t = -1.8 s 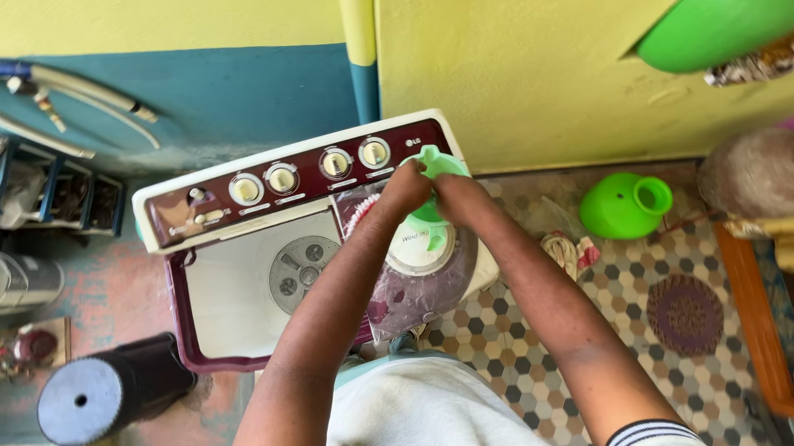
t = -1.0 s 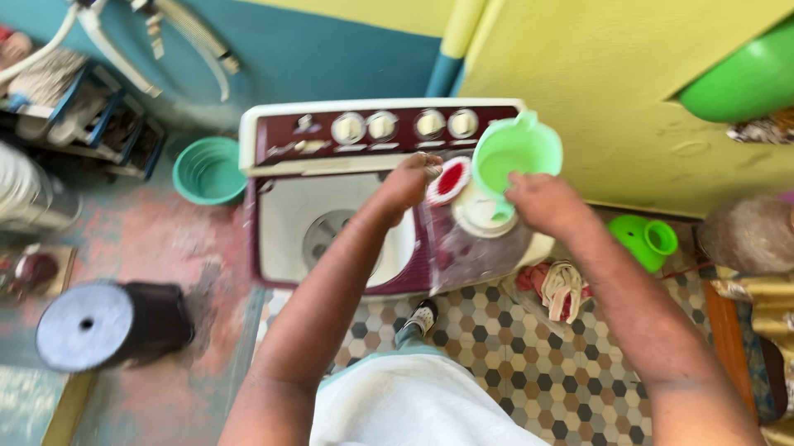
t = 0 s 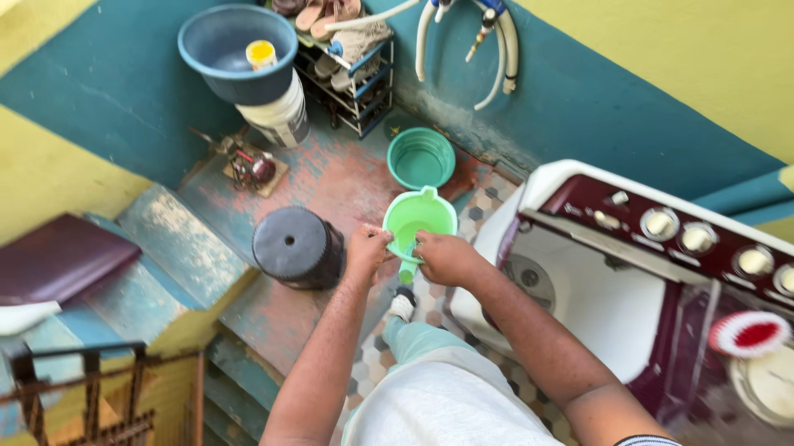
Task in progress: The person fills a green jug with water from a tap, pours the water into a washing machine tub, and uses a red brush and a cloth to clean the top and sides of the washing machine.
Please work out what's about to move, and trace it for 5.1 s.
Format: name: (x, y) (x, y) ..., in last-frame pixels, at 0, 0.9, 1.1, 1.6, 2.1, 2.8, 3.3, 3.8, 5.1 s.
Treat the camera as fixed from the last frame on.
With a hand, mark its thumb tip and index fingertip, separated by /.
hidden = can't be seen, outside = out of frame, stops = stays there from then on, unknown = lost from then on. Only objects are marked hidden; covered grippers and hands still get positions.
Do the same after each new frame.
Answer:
light green plastic jug: (419, 224) (457, 99) (455, 102) (462, 109) (463, 111) (466, 104) (469, 102) (467, 108) (458, 125)
dark green scrub pad: (412, 248) (455, 105) (451, 103) (456, 113) (458, 116) (461, 108) (464, 106) (463, 108) hidden
black and white tap knob: (489, 17) (489, 17) (489, 17) (509, 30) (506, 23) hidden hidden hidden (520, 22)
left hand: (389, 235)/(386, 234) (437, 99)/(433, 100) (437, 102)/(430, 100) (446, 108)/(440, 103) (447, 108)/(442, 106) (451, 100)/(446, 100) (453, 99)/(449, 99) (452, 104)/(446, 102) (442, 122)/(437, 119)
right hand: (426, 269)/(420, 261) (497, 27)/(498, 51) (505, 28)/(500, 52) (510, 21)/(514, 43) (505, 34)/(507, 33) (497, 47)/(510, 46) (492, 46)/(490, 41) (499, 41)/(505, 36) (452, 138)/(447, 139)

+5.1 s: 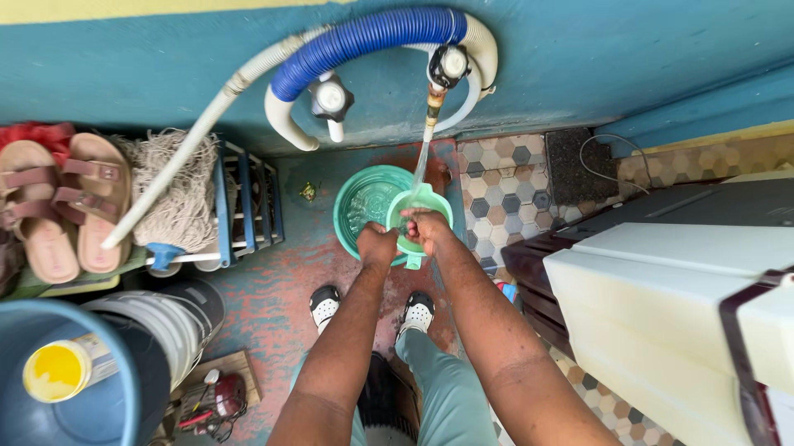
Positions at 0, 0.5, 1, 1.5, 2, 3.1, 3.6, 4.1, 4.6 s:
light green plastic jug: (419, 216) (418, 208) (413, 207) (430, 206) (425, 199) (430, 197) (440, 248) (453, 260) (458, 266)
dark green scrub pad: hidden hidden hidden hidden hidden (422, 205) (399, 223) hidden hidden
left hand: (398, 230)/(387, 231) (395, 222)/(385, 221) (389, 220)/(380, 219) (397, 210)/(389, 200) (434, 198)/(429, 190) (427, 193)/(428, 184) (399, 202)/(408, 205) (418, 174)/(419, 176) (404, 174)/(401, 180)
right hand: (410, 211)/(403, 215) (423, 203)/(418, 192) (429, 219)/(420, 205) (448, 244)/(440, 237) (448, 242)/(438, 235) (445, 239)/(436, 232) (459, 292)/(449, 278) (462, 307)/(458, 289) (460, 318)/(458, 299)

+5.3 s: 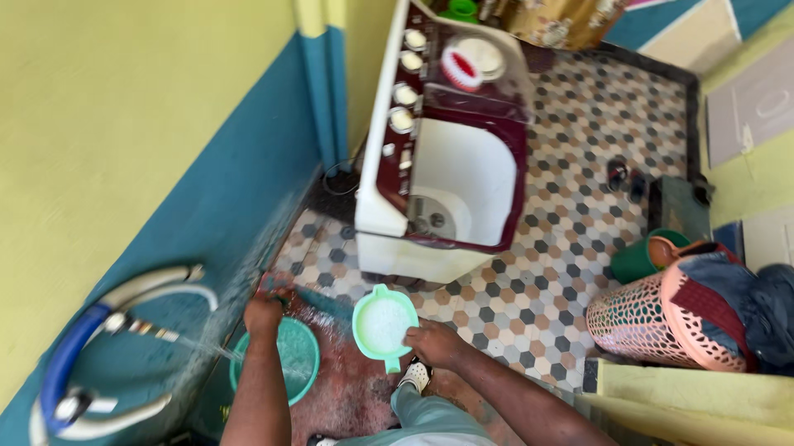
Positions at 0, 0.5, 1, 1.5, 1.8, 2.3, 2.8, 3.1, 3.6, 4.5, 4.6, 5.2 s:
light green plastic jug: (385, 325) (514, 322) (590, 235) (603, 123) (574, 94) (549, 100) (494, 165) (483, 164) (476, 180) (479, 153) (483, 160) (473, 133)
dark green scrub pad: (283, 299) (466, 119) (484, 75) (496, 73) stops
left hand: (275, 287)/(271, 295) (460, 110)/(459, 115) (480, 71)/(477, 68) (474, 104)/(482, 103) (488, 123)/(493, 119) (447, 196)/(448, 192) (442, 210)/(432, 210) (429, 229)/(433, 228) (471, 203)/(462, 213) (473, 150)/(456, 157) (470, 165)/(458, 173) (432, 170)/(425, 171)
right hand: (417, 349)/(407, 344) (545, 354)/(535, 344) (619, 268)/(607, 256) (641, 145)/(633, 135) (609, 99)/(601, 92) (579, 95)/(572, 94) (518, 157)/(509, 155) (508, 145)/(501, 144) (506, 156)/(502, 156) (462, 141)/(450, 146) (480, 148)/(460, 147) (474, 137)/(466, 131)

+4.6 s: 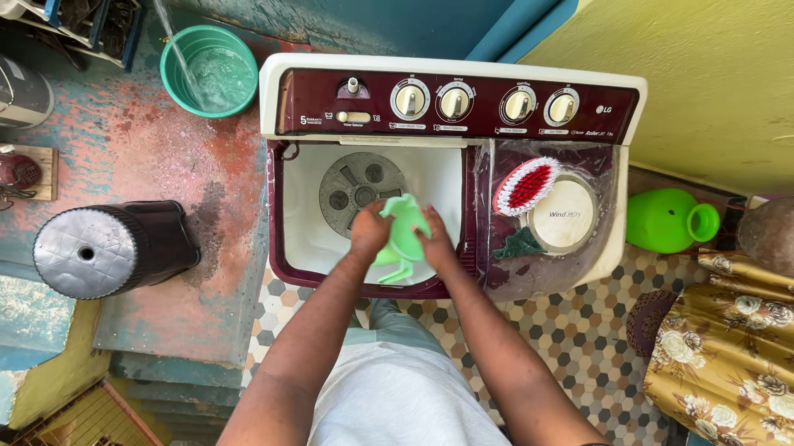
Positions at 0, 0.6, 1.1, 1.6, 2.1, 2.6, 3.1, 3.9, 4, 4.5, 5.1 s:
light green plastic jug: (402, 232) (422, 211) (400, 208) (378, 221) (421, 228) (425, 214) (422, 226) (15, 178) (11, 149) (111, 17) outside
left hand: (393, 215)/(387, 204) (394, 175)/(399, 169) (342, 159)/(351, 155) (358, 173)/(367, 169) (370, 196)/(368, 213) (349, 195)/(345, 196) (283, 229)/(286, 226) outside/(36, 167) outside/(26, 147) (58, 31)/(77, 36) outside
right hand: (413, 225)/(419, 203) (414, 211)/(426, 203) (400, 234)/(406, 228) (404, 186)/(395, 191) (468, 220)/(446, 216) (473, 220)/(452, 210) (464, 236)/(451, 228) (32, 244)/(13, 206) outside (114, 31)/(117, 24) outside

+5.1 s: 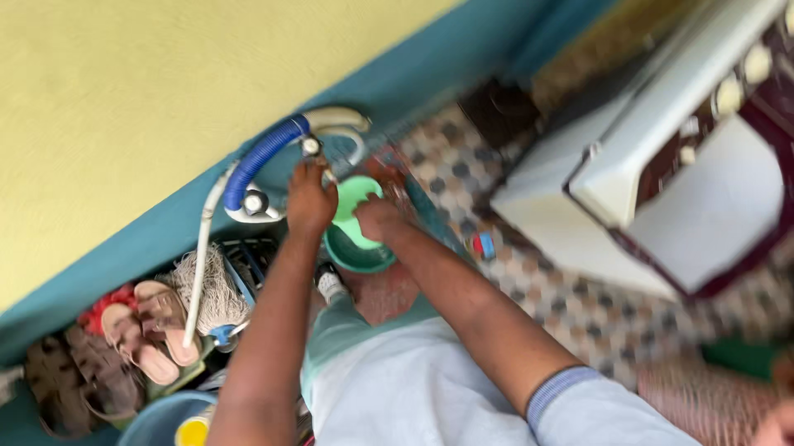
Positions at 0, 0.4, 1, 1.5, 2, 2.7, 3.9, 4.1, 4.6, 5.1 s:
light green plastic jug: (357, 208) (366, 194) (370, 194) (368, 192) (362, 201) (371, 196) (370, 198) stops
black and white tap knob: (310, 146) (341, 145) (335, 150) (328, 155) stops
left hand: (331, 181)/(327, 162) (349, 171)/(350, 161) (357, 174)/(358, 164) (356, 209)/(353, 206) (343, 214)/(334, 209) (324, 240)/(325, 241) (333, 235)/(333, 238) (336, 233)/(336, 235) (350, 214)/(341, 214) (350, 213)/(344, 215)
right hand: (371, 225)/(359, 217) (368, 224)/(363, 219) (361, 223)/(355, 213) (372, 227)/(365, 218) (376, 236)/(367, 227) (389, 224)/(376, 217) (389, 226)/(380, 221) (389, 228)/(379, 221) stops

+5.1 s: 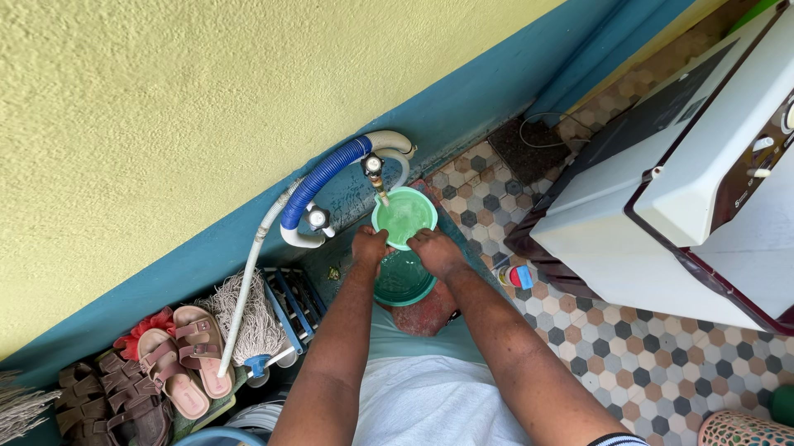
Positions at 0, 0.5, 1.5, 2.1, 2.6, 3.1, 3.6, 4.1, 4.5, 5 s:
light green plastic jug: (403, 218) (406, 221) (420, 249) (551, 311) outside outside outside outside outside outside
left hand: (387, 232)/(380, 234) (388, 235)/(381, 238) (398, 263)/(393, 263) (538, 254)/(541, 257) outside outside outside/(786, 171) (751, 196)/(750, 191) (732, 142)/(730, 140) (722, 228)/(722, 230)
right hand: (423, 252)/(414, 245) (429, 249)/(412, 240) (436, 283)/(434, 284) (560, 365)/(552, 351) outside outside outside outside outside outside

